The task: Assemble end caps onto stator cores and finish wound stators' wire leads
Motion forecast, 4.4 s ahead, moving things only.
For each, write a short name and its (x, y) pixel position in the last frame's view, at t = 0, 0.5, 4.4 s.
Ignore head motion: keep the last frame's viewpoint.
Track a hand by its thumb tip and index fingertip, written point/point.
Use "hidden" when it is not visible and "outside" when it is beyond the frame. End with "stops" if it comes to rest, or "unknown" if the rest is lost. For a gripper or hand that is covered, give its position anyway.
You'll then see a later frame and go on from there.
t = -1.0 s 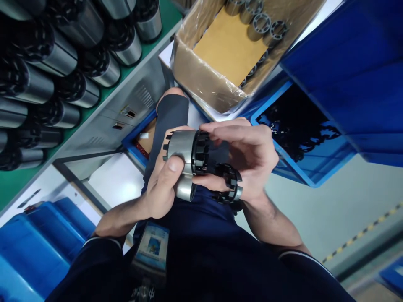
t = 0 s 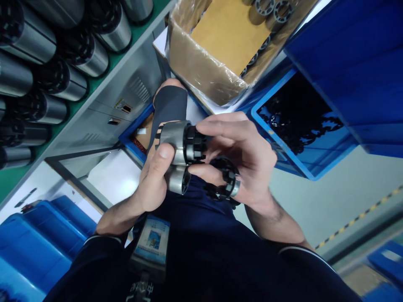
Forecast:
left hand: (158, 142)/(181, 135) (150, 147)/(173, 136) outside
right hand: (186, 175)/(203, 120) (190, 179)/(206, 125) (143, 180)/(136, 168)

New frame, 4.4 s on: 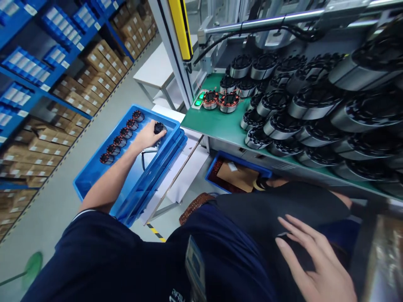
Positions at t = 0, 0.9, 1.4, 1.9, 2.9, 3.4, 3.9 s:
blue-handled wire cutters: (152, 151) (141, 155) (131, 151) hidden hidden hidden hidden
left hand: (166, 129)/(161, 125) (143, 160)/(136, 162) (136, 146)/(129, 148) (277, 219)/(302, 227) outside outside unknown
right hand: (279, 239)/(275, 219) (245, 236)/(239, 219) (285, 261)/(273, 237) unknown

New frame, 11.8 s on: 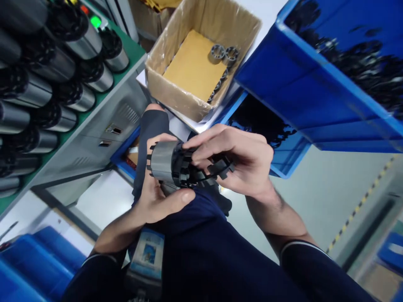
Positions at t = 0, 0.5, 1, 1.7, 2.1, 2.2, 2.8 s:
steel stator core: hidden (152, 163) (151, 160) (160, 163) (131, 148) (132, 148) (117, 153)
steel stator core: hidden (161, 190) (161, 191) (167, 196) (157, 176) (158, 174) (143, 177)
black plastic end cap: (184, 165) (169, 167) (169, 160) (173, 161) (146, 146) (146, 146) (132, 150)
black plastic end cap: (215, 169) (203, 193) (200, 193) (197, 182) (198, 179) (190, 177) (162, 175)
right hand: (189, 166)/(191, 162) (166, 195)/(164, 158) (170, 186)/(167, 162) (169, 185)/(162, 150) (188, 173)/(181, 165) (185, 175)/(186, 171) (164, 193)/(156, 162)

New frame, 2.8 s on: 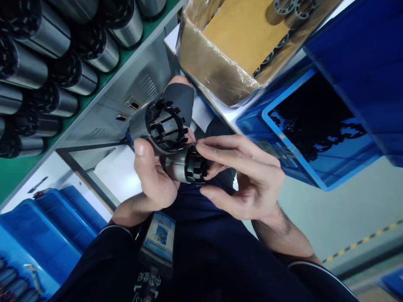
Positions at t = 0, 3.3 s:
left hand: (141, 123)/(184, 137) (197, 118)/(207, 100)
right hand: (193, 185)/(195, 148) outside

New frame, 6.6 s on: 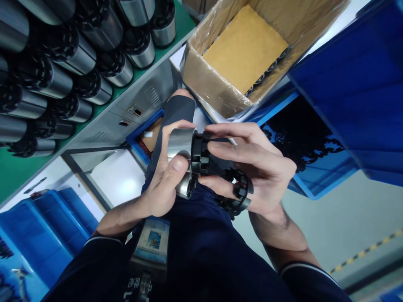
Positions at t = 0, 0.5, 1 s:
steel stator core: (185, 152) (187, 156) (173, 124)
steel stator core: (184, 188) (184, 194) (178, 162)
black plastic end cap: (201, 154) (202, 162) (186, 125)
black plastic end cap: (235, 191) (223, 192) (221, 159)
right hand: (197, 177)/(207, 146) (192, 176)/(199, 152) (215, 168)/(213, 141)

